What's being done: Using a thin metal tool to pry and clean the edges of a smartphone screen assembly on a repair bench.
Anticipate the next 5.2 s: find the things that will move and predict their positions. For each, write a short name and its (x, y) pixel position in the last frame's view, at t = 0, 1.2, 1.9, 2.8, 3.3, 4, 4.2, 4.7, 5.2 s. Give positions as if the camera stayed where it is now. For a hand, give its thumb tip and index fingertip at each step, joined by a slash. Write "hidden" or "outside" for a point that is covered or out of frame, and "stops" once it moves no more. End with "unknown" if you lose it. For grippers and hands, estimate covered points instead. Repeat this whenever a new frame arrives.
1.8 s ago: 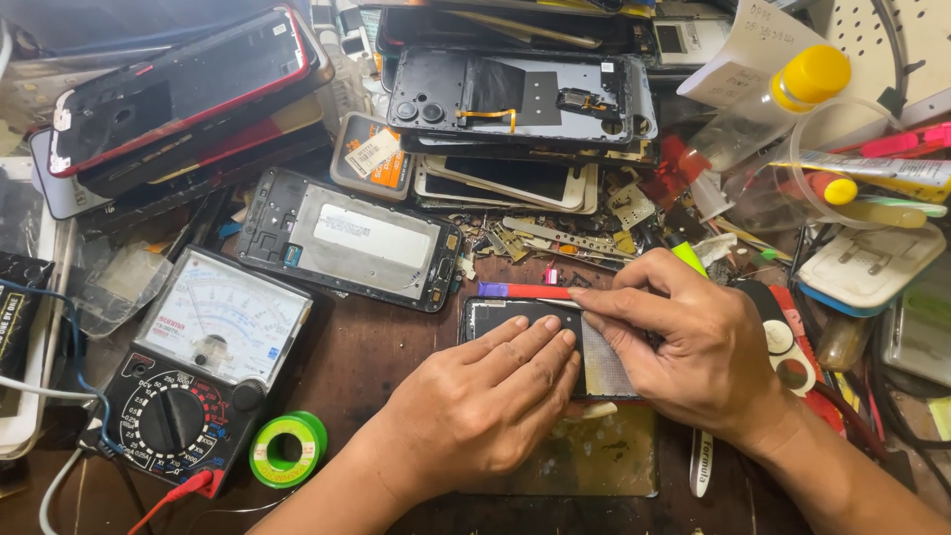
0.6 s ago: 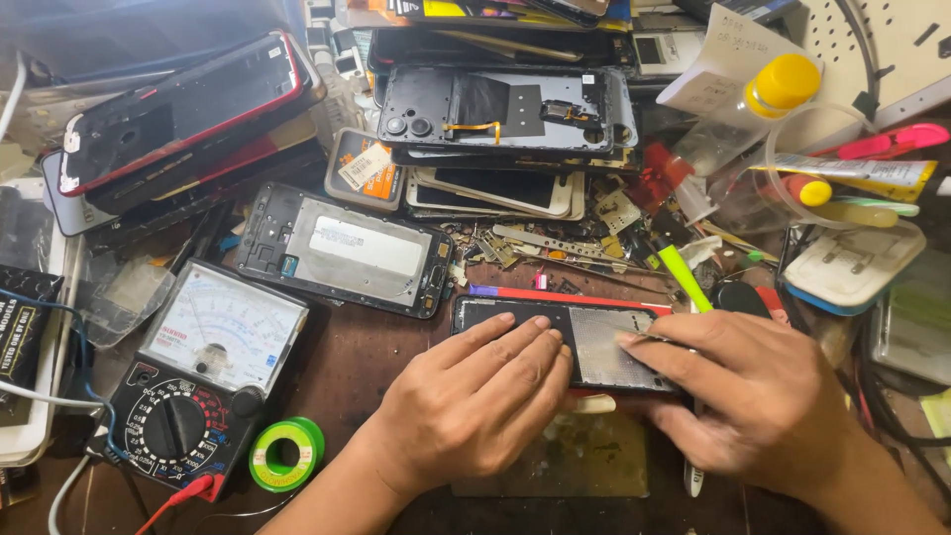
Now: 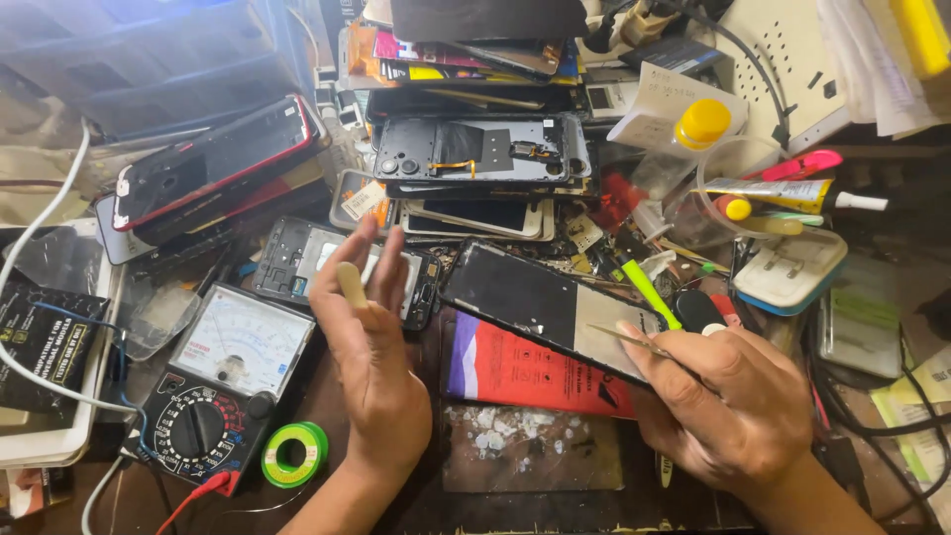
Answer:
black and yellow phone screen assembly: (553, 312) (528, 343) (542, 362) (548, 371) stops
thin metal pry tool: (642, 342) (679, 265) (668, 269) (659, 254) (681, 245) (665, 247) (665, 244) (660, 240) (667, 238)
left hand: (362, 313)/(359, 240) (420, 273)/(519, 221) (473, 268)/(556, 240) (495, 276)/(565, 264) (494, 275)/(576, 267) (503, 278)/(572, 270) (500, 281)/(568, 269) (504, 284)/(570, 270) (495, 279)/(570, 267)
right hand: (630, 369)/(635, 338) (669, 261)/(646, 213) (613, 267)/(586, 266) (607, 256)/(592, 271) (631, 246)/(621, 255) (614, 250)/(606, 256) (611, 248)/(607, 259) (610, 257)/(604, 266) (616, 241)/(604, 256)

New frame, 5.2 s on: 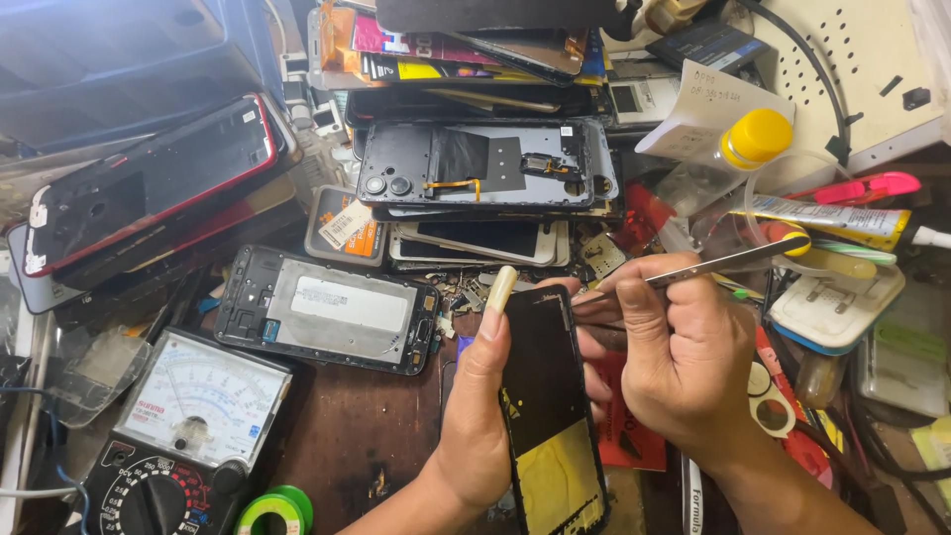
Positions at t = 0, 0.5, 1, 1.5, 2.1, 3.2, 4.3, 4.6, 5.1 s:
thin metal pry tool: (691, 272) (687, 280) (679, 272) (697, 278) (685, 286) (682, 291) (676, 273) (676, 275) (680, 284)
left hand: (490, 316)/(573, 292) (505, 320)/(574, 296) (504, 330)/(577, 303) (481, 309)/(577, 296) (485, 310)/(575, 293) (486, 311)/(570, 291) (502, 323)/(577, 303) (500, 321)/(576, 299) (473, 305)/(570, 292)
right hand: (631, 276)/(614, 286) (629, 285)/(621, 289) (625, 289)/(617, 297) (642, 283)/(622, 294) (624, 293)/(609, 296) (622, 296)/(605, 304) (621, 288)/(615, 292) (626, 291)/(619, 296) (618, 299)/(599, 315)

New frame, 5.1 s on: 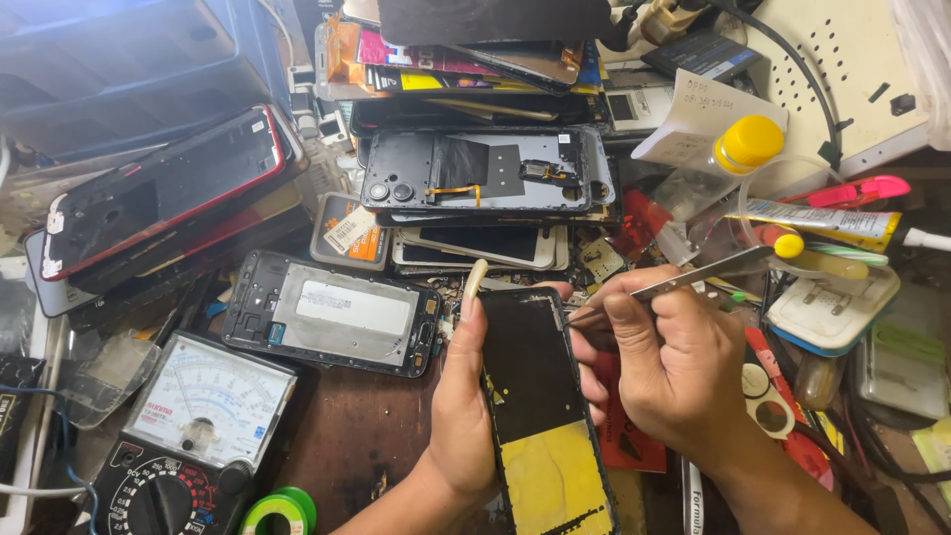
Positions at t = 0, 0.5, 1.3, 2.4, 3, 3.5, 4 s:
thin metal pry tool: (672, 282) (672, 319) (666, 314) (678, 307) (681, 309) (678, 302) (676, 291)
left hand: (471, 306)/(567, 293) (459, 304)/(556, 286) (471, 308)/(558, 288) (492, 320)/(563, 296) (473, 316)/(556, 288) (476, 316)/(556, 286) (484, 320)/(562, 293)
right hand: (611, 297)/(593, 313) (597, 328)/(578, 312) (595, 311)/(575, 300) (610, 306)/(593, 315) (601, 319)/(590, 318) (599, 304)/(586, 303) (608, 305)/(605, 308)

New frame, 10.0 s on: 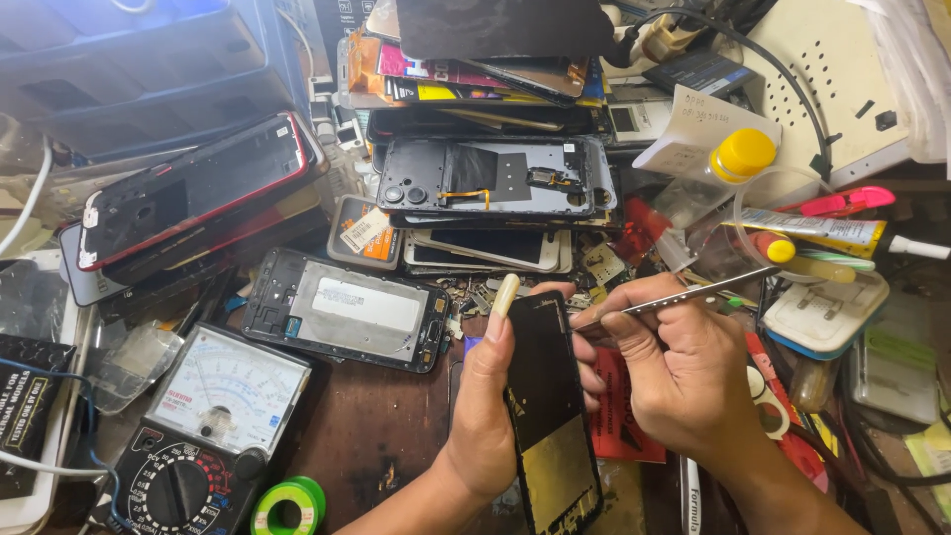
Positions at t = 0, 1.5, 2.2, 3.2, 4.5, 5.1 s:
thin metal pry tool: (678, 297) (674, 303) (676, 306) (677, 315) (689, 298) (699, 291)
left hand: (497, 320)/(569, 295) (491, 317)/(566, 295) (486, 314)/(566, 292) (495, 316)/(566, 295) (475, 316)/(562, 287) (499, 330)/(572, 291)
right hand: (615, 308)/(604, 313) (603, 312)/(589, 323) (606, 313)/(588, 316) (612, 311)/(594, 313) (623, 311)/(613, 319) (632, 299)/(614, 301)

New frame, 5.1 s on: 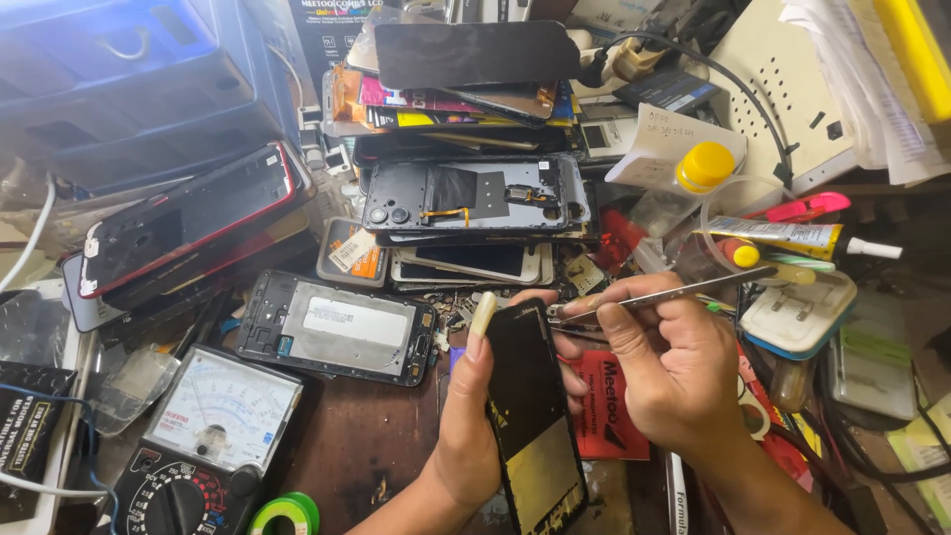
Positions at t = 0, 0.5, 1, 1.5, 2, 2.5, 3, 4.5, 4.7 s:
thin metal pry tool: (666, 294) (682, 297) (653, 332) (637, 338) (692, 320) (669, 333) (644, 334) (633, 399) (623, 437)
left hand: (478, 338)/(550, 299) (475, 335)/(551, 299) (471, 338)/(548, 296) (439, 330)/(534, 289) (456, 337)/(536, 289) (438, 318)/(537, 288) (457, 319)/(547, 296) (449, 314)/(536, 295) (446, 317)/(534, 301)
right hand: (604, 304)/(588, 307) (618, 298)/(601, 294) (603, 307)/(591, 305) (590, 319)/(575, 299) (635, 314)/(627, 300) (606, 329)/(589, 318) (582, 335)/(565, 327) (577, 361)/(558, 358) (586, 400)/(551, 369)

